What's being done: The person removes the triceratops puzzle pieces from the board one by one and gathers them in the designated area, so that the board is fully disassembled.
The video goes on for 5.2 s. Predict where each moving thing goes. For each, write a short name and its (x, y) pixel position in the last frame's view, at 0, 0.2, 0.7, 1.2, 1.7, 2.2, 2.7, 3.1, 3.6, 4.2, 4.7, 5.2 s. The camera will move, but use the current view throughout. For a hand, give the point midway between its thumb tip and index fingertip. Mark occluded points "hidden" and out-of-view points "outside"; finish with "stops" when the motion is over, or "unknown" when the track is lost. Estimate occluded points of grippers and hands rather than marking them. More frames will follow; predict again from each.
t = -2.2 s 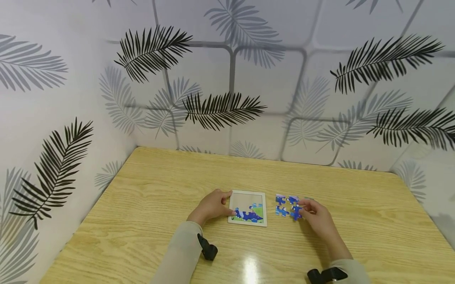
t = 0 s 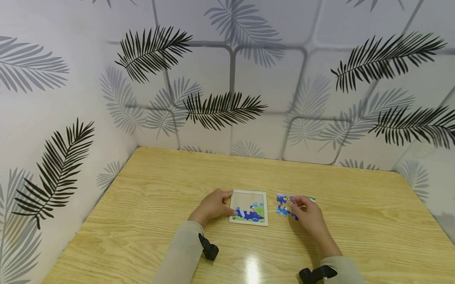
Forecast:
light blue and green puzzle piece: (258, 206) (258, 206) (258, 206) (256, 206) (257, 205) (258, 206) (258, 205) (265, 204) (287, 203) (309, 208) (309, 211) (309, 213)
right hand: (286, 198) (277, 197) (259, 198) (254, 201) (254, 201) (254, 201) (257, 197) (266, 196) (286, 195) (304, 200) (305, 204) (306, 204)

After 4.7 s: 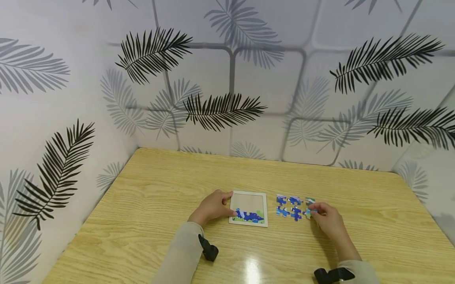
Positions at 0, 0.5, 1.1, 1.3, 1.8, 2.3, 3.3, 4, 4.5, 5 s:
blue and green dinosaur-face corner piece: (238, 215) (238, 215) (238, 215) (238, 215) (238, 215) (239, 214) (239, 214) (240, 213) (240, 214) (250, 210)
right hand: (305, 205) (306, 205) (303, 201) (296, 198) (258, 200) (240, 205) (238, 208) (240, 207) (242, 206) (252, 202)

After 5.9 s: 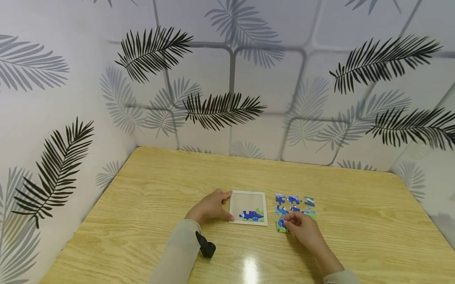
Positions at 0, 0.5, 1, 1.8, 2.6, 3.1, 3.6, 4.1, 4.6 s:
right hand: (281, 216) (282, 217) (282, 216) (267, 208) (248, 209) (249, 210) (249, 210) (250, 208) (253, 207)

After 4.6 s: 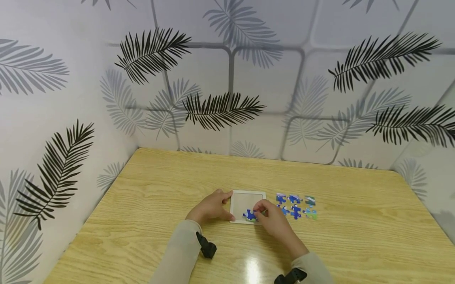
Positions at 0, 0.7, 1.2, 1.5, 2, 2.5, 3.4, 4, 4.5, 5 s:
dark blue dinosaur-legs edge piece: (250, 215) (284, 222) (299, 226) stops
right hand: (253, 207) (284, 211) (297, 215) (298, 216) (298, 216) (297, 214) (266, 208) (256, 207) stops

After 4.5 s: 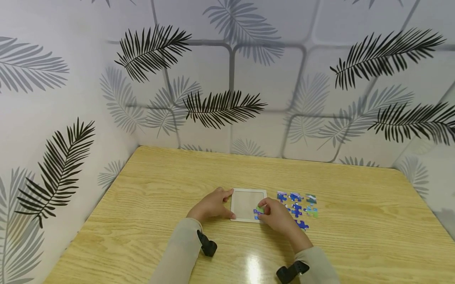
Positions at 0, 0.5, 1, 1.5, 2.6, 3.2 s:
blue and green dinosaur-tail corner piece: (259, 213) (259, 213) (259, 213) (268, 211) (315, 223) (315, 225)
right hand: (257, 206) (257, 206) (259, 204) (268, 200) (312, 212) (310, 214)

